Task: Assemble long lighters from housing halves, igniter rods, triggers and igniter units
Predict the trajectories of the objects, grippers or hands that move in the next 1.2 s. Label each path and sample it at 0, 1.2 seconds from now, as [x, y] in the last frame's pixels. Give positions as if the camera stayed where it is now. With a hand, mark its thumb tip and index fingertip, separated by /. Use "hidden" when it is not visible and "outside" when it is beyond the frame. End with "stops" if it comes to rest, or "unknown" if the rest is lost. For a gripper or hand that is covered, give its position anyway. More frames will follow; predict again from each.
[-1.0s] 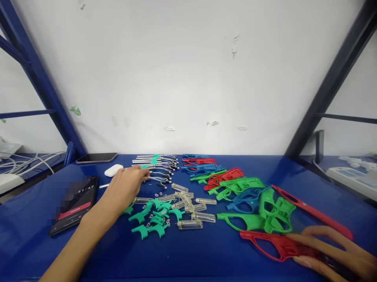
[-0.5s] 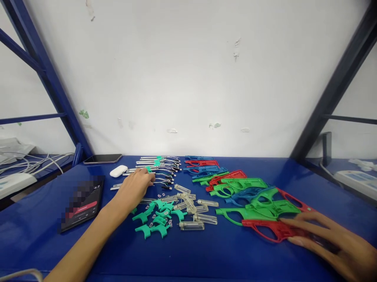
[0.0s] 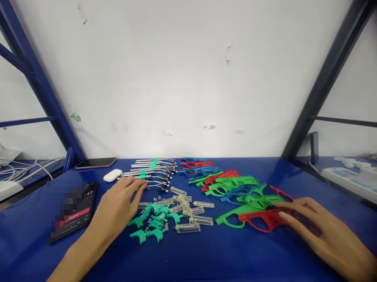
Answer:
left hand: [144, 187]/[144, 184] [139, 216]/[136, 186]
right hand: [283, 215]/[274, 204] [260, 165]/[261, 155]

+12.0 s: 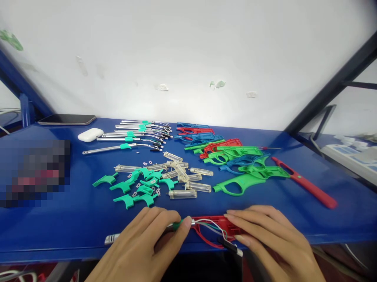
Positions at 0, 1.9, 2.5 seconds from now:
left hand: [151, 244]/[189, 226] [152, 241]/[191, 224] [154, 232]/[192, 223]
right hand: [244, 232]/[229, 221] [245, 227]/[232, 222] [224, 232]/[220, 234]

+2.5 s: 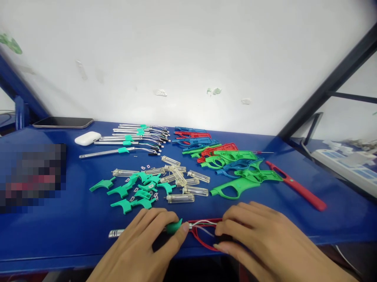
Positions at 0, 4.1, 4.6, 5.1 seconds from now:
red lighter housing half: [213, 232] hidden [219, 224] [224, 224]
metal igniter rod with green collar and wires: [173, 227] hidden [173, 224] [186, 222]
teal plastic trigger: [142, 204] [144, 205] [179, 217] [212, 229]
left hand: [152, 237]/[190, 227] [142, 205]/[143, 200] unknown

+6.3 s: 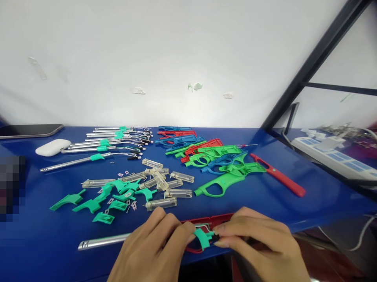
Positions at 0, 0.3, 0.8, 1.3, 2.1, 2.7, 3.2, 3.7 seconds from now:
metal igniter rod with green collar and wires: [121, 238] [120, 238] [121, 238] [121, 243] [124, 242] [124, 242] [121, 249] [118, 255]
left hand: [173, 236]/[191, 235] [172, 232]/[192, 228] [169, 232]/[194, 226] [177, 242]/[193, 233] [192, 246]/[193, 232] [190, 249]/[193, 242] [195, 239]/[192, 239] [191, 237]/[192, 242]
right hand: [219, 235]/[220, 241] [218, 237]/[218, 243] [217, 234]/[218, 242] [216, 236]/[216, 241] [220, 246]/[214, 239] [221, 237]/[214, 235] [224, 223]/[212, 241] [221, 234]/[220, 243]

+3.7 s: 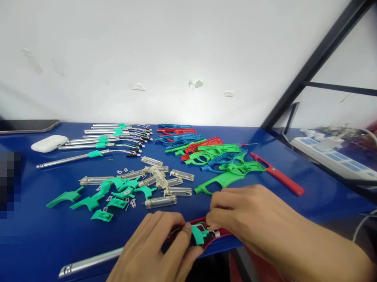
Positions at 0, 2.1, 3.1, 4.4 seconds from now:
red lighter housing half: [211, 232] [201, 236] [209, 223] [207, 224]
left hand: [190, 235]/[191, 240] [186, 239]/[189, 239] [187, 236]/[192, 232] [179, 237]/[187, 236]
right hand: [220, 232]/[219, 241] [209, 220]/[217, 234] [211, 217]/[207, 210] [217, 235]/[208, 230]

